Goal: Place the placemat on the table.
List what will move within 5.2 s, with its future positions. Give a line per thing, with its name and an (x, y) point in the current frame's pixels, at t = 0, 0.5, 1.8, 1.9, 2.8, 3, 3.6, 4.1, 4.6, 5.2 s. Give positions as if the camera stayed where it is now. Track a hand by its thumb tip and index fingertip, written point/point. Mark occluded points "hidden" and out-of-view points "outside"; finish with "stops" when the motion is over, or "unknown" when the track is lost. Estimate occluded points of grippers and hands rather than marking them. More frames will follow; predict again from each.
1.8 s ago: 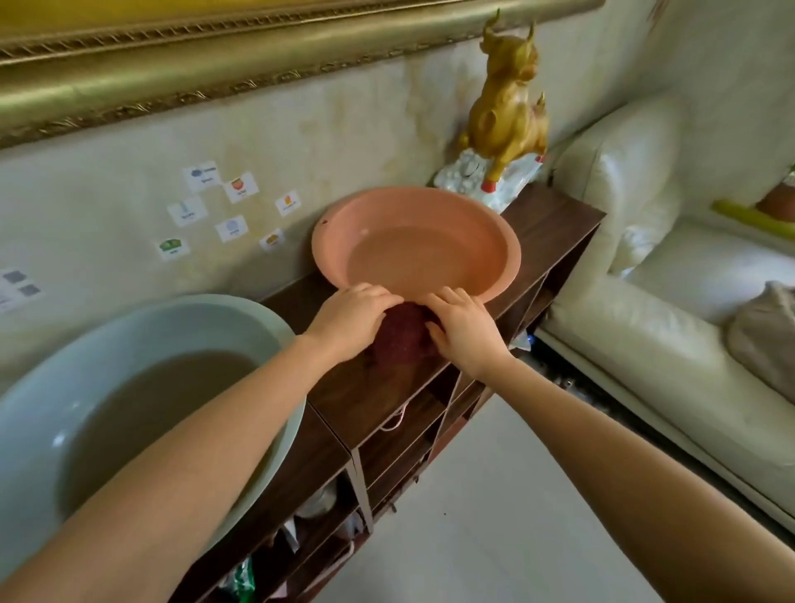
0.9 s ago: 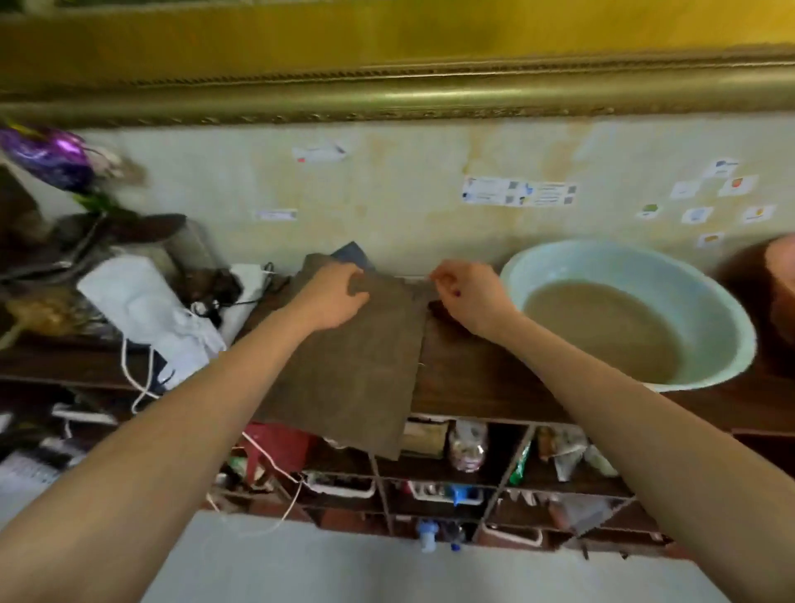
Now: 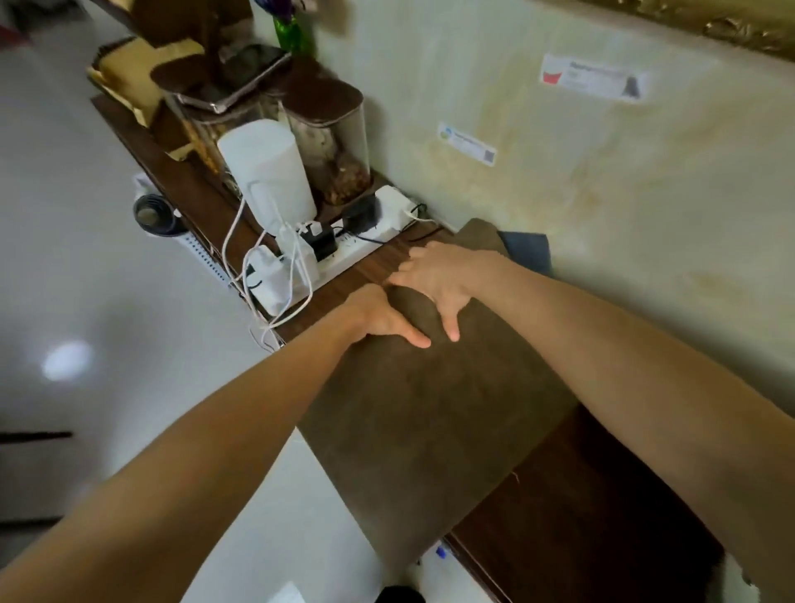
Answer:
brown placemat: (435, 404) (399, 407) hidden hidden outside outside outside outside hidden hidden
blue placemats: (527, 251) (507, 234) hidden hidden hidden hidden outside outside stops
left hand: (432, 345)/(388, 300) (388, 367)/(369, 325) unknown
right hand: (452, 340)/(388, 283) (408, 346)/(375, 311) unknown

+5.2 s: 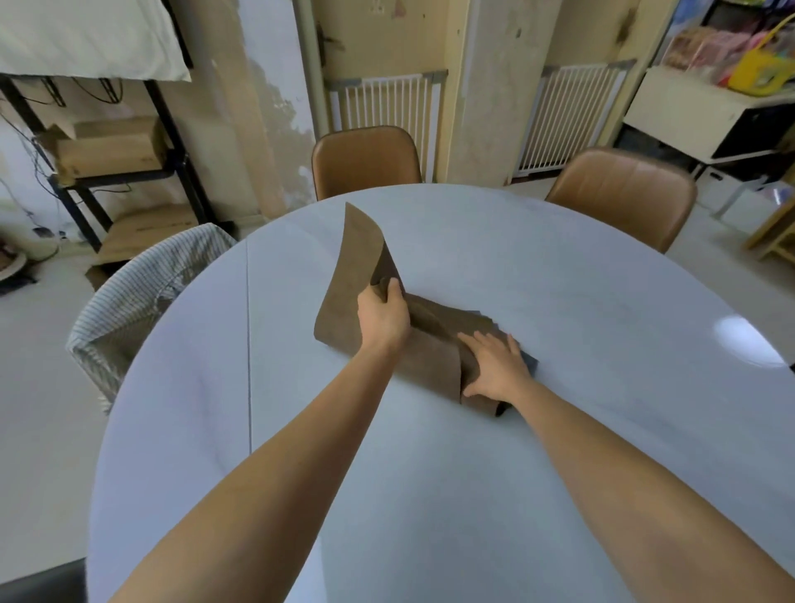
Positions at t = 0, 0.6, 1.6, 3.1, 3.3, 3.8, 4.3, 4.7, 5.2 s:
brown placemat: (391, 326) (432, 274) (450, 433) (607, 585) outside outside outside outside outside
left hand: (391, 279)/(403, 287) (481, 198)/(494, 204) (366, 468)/(345, 440) outside outside outside outside outside outside
right hand: (461, 391)/(459, 329) (492, 325)/(492, 317) (537, 522)/(498, 468) outside outside outside outside outside outside

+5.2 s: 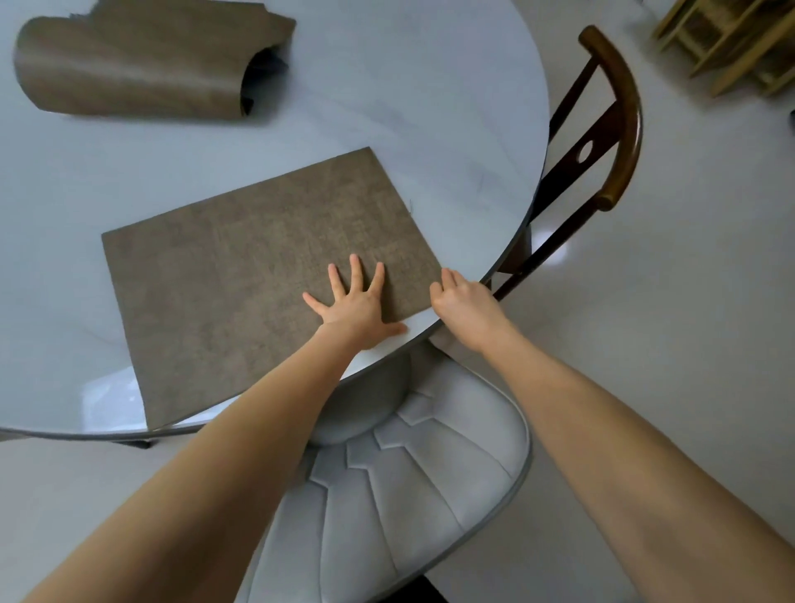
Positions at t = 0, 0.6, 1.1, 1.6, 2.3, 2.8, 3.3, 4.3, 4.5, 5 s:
brown placemat: (149, 62) (149, 62) (149, 62) (149, 62) (149, 62) (145, 38) (87, 37) outside outside outside
left hand: (408, 323)/(380, 257) (410, 324)/(385, 270) (223, 386)/(221, 290) (140, 419)/(160, 312) (24, 111)/(35, 91) (34, 56)/(33, 64) outside outside outside outside
right hand: (483, 325)/(464, 314) (466, 322)/(455, 313) (256, 360)/(267, 298) (153, 372)/(200, 313) (145, 101)/(184, 95) (197, 77)/(239, 83) (108, 30)/(169, 1) outside outside outside

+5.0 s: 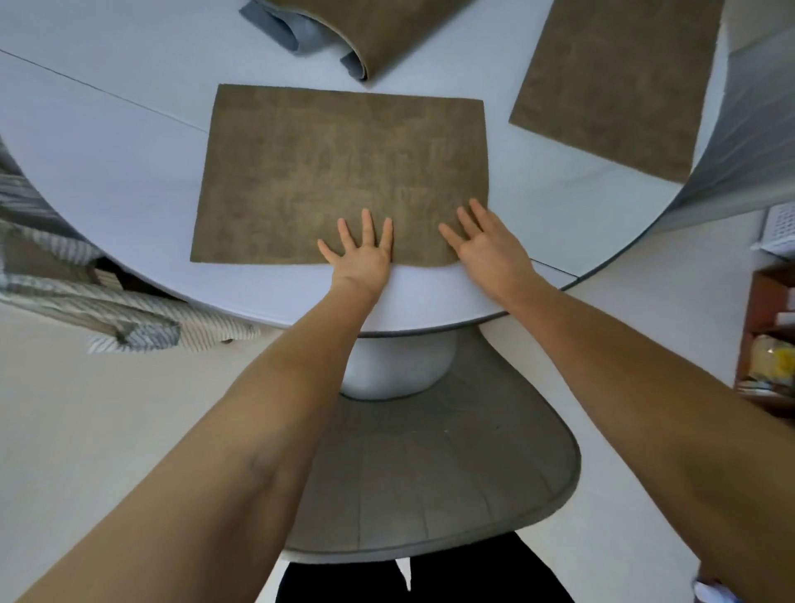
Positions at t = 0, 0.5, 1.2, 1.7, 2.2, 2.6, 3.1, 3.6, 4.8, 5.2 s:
brown placemat: (345, 177) (378, 207) (381, 214) (380, 214) (382, 212) (395, 214) stops
brown placemat: (373, 25) (373, 25) (373, 25) (373, 25) (373, 25) (373, 25) (373, 25) (373, 25) outside outside
left hand: (359, 263)/(388, 216) (400, 296)/(422, 242) (422, 306)/(427, 253) (475, 300)/(445, 241) (474, 301)/(445, 244) (443, 286)/(424, 254) (333, 291)/(327, 258) (155, 137)/(178, 121) outside outside
right hand: (465, 241)/(446, 214) (511, 269)/(486, 238) (537, 301)/(511, 247) (518, 275)/(535, 285) (519, 277)/(531, 290) (493, 302)/(495, 258) (394, 277)/(406, 248) (258, 153)/(287, 157) outside outside

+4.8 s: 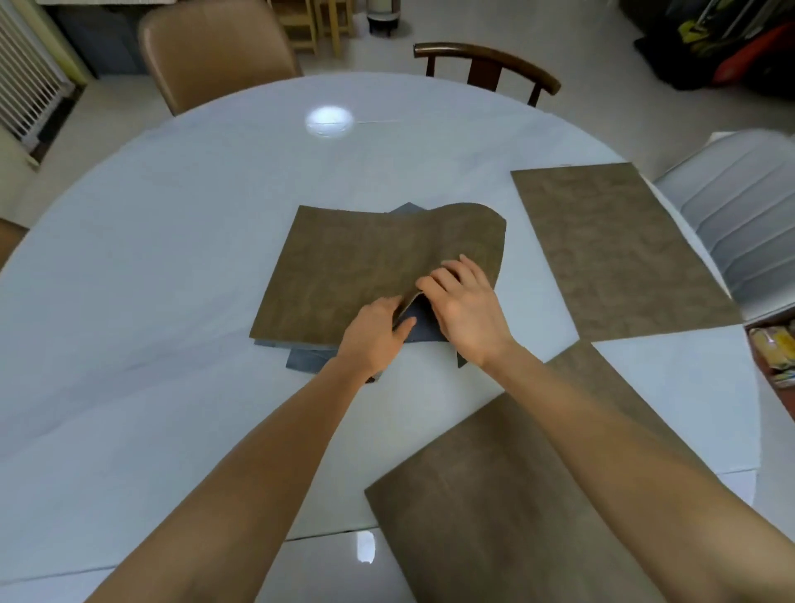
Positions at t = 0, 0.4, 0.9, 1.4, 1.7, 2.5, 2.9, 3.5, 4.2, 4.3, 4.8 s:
brown placemat: (379, 267) (365, 261) (272, 377) (255, 467) (248, 483) (219, 538) (202, 558) (168, 560) (135, 574) (136, 565) (176, 533)
left hand: (412, 319)/(406, 305) (317, 289)/(331, 272) (168, 446)/(209, 394) (150, 564)/(210, 511) (142, 584)/(200, 528) (79, 602)/(126, 559) (53, 500)/(48, 478) (32, 517)/(33, 518) (17, 549)/(28, 484) (39, 559)/(59, 483) outside
right hand: (441, 296)/(427, 289) (414, 304)/(416, 299) (327, 484)/(313, 436) outside/(287, 591) outside outside outside/(115, 535) outside/(83, 578) outside outside outside

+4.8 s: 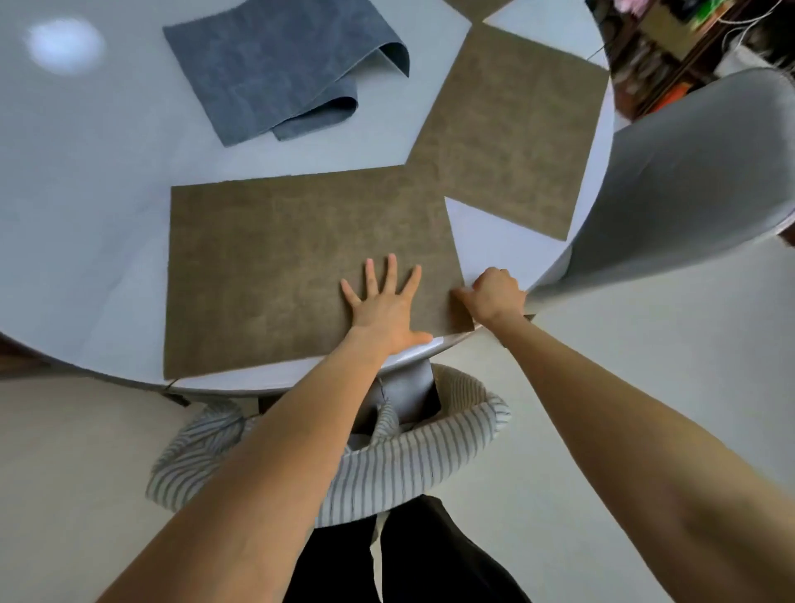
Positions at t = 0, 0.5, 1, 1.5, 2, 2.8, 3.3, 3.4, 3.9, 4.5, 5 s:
brown placemat: (308, 267) (325, 267) (327, 260) stops
left hand: (433, 335)/(416, 262) (462, 335)/(431, 265) (460, 338)/(427, 254) (454, 321)/(425, 257) (200, 285)/(186, 283) (191, 258)/(177, 265) (195, 260)/(197, 274) (193, 260)/(195, 274) (205, 273)/(187, 227) (133, 238)/(145, 221) (98, 114)/(122, 107)
right hand: (454, 286)/(477, 293) (462, 281)/(475, 269) (456, 265)/(475, 270) (463, 270)/(483, 244) (258, 289)/(271, 276) (182, 315)/(229, 282) (187, 306)/(231, 277) (187, 305)/(230, 277) (202, 297)/(232, 263) (224, 255)/(237, 260) (219, 132)/(247, 126)

